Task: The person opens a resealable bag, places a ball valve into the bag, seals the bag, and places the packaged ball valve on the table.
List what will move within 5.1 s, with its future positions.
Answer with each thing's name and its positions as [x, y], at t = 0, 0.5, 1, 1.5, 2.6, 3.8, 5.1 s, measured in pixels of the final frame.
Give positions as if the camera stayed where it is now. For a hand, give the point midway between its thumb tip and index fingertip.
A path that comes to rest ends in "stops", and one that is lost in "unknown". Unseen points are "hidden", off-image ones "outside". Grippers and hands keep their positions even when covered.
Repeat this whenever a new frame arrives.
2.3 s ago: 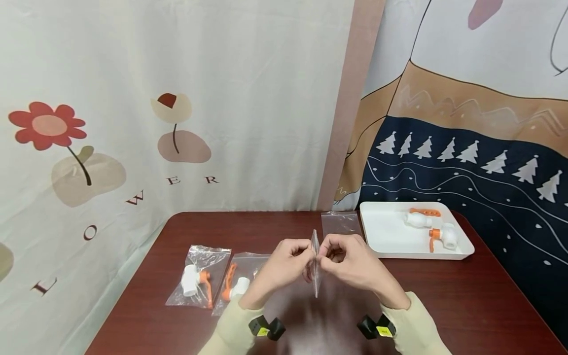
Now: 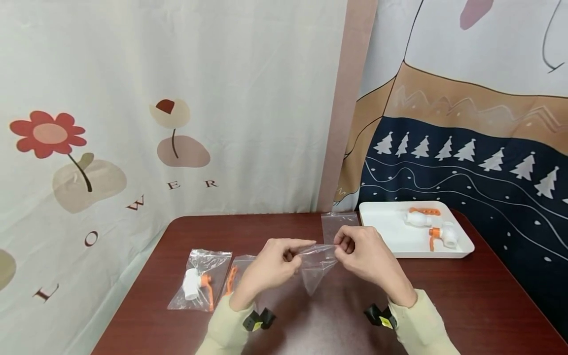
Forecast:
clear resealable plastic bag: [315, 266] [311, 264] [306, 261] stops
white ball valve with orange handle: [445, 235] [445, 235] [445, 235] [445, 235] hidden [437, 238] [434, 220]
left hand: [300, 251] [302, 245] [297, 237] [291, 234] [291, 236] [292, 237] [291, 242]
right hand: [332, 250] [331, 251] [322, 246] [345, 236] [409, 223] [428, 235] [435, 213]

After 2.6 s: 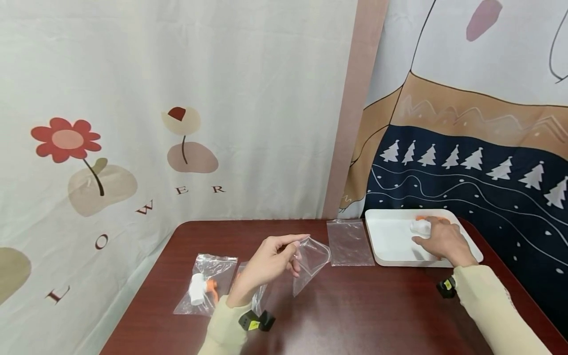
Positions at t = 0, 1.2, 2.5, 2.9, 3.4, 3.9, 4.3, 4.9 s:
white ball valve with orange handle: hidden [445, 246] [442, 227] [433, 221] [410, 218] [389, 217] [375, 219] [352, 227]
right hand: [416, 230] [435, 243] [442, 221] [430, 214] [407, 212] [385, 212] [371, 216] [350, 227]

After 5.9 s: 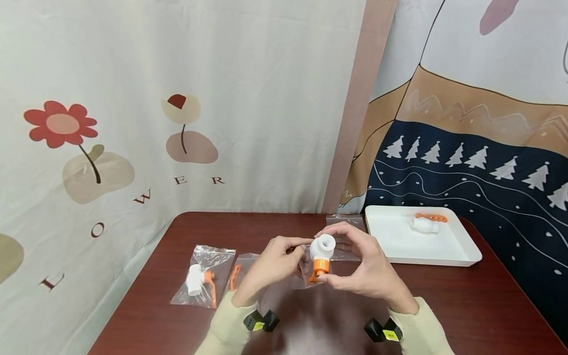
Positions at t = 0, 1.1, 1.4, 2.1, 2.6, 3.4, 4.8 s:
clear resealable plastic bag: [312, 268] [312, 265] [312, 263] [310, 260] [310, 257] [316, 261] [324, 259]
right hand: [314, 257] [309, 257] [310, 257] [310, 257] [313, 261] [314, 268] [338, 247]

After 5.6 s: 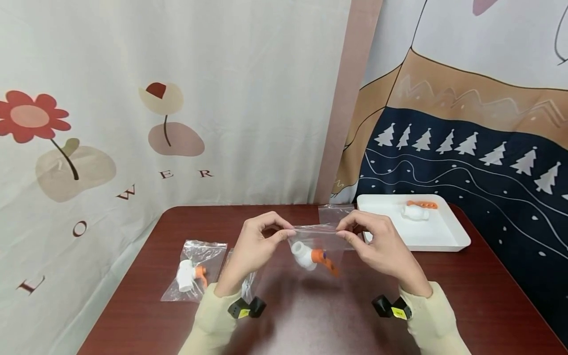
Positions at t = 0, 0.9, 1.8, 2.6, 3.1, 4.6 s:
clear resealable plastic bag: [316, 251] [313, 254] [315, 264] [317, 265] [314, 263] [311, 257]
white ball valve with orange handle: [309, 256] [308, 261] [313, 270] [314, 271] [310, 269] [304, 264]
left hand: [288, 232] [302, 236] [309, 244] [311, 247] [307, 242] [296, 233]
right hand: [330, 236] [321, 235] [313, 248] [314, 248] [319, 245] [330, 241]

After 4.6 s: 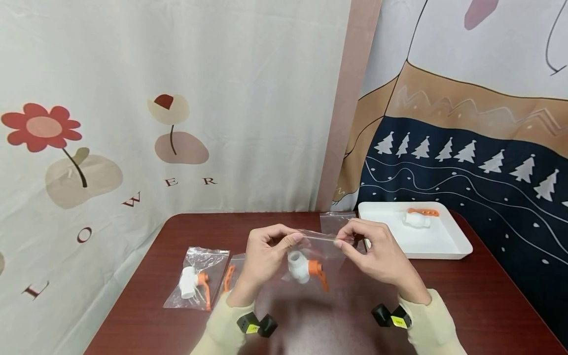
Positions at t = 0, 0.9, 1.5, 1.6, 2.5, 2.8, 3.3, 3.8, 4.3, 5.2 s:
clear resealable plastic bag: [311, 261] [313, 264] [316, 274] [316, 274] [312, 268] [309, 263] [308, 259] [315, 263] [324, 264] [329, 262]
white ball valve with orange handle: [304, 268] [309, 271] [315, 281] [316, 281] [308, 276] [303, 271] [299, 267] [308, 272] [319, 272] [322, 271]
left hand: [296, 238] [304, 241] [316, 247] [316, 248] [305, 241] [296, 236] [290, 231] [298, 234] [302, 232] [307, 254]
right hand: [330, 246] [326, 250] [314, 257] [314, 258] [320, 258] [325, 254] [331, 253] [321, 250] [319, 242] [323, 233]

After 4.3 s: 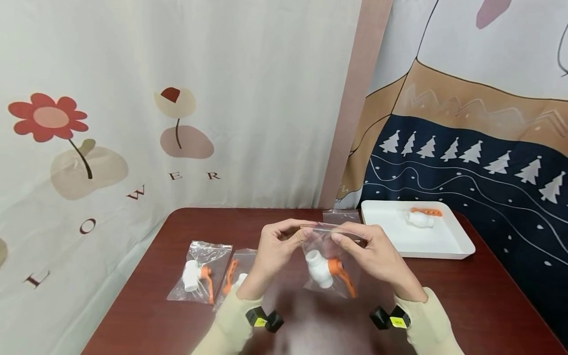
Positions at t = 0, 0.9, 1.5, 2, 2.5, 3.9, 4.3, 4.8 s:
clear resealable plastic bag: [330, 260] [334, 260] [303, 257] [290, 269] [288, 282] [294, 297] stops
white ball valve with orange handle: [325, 268] [327, 268] [297, 266] [283, 276] [284, 288] [290, 298] stops
left hand: [307, 229] [311, 250] [283, 251] [271, 263] [270, 276] [304, 242] [328, 239] [339, 238]
right hand: [324, 239] [328, 230] [344, 229] [368, 240] [371, 250] stops

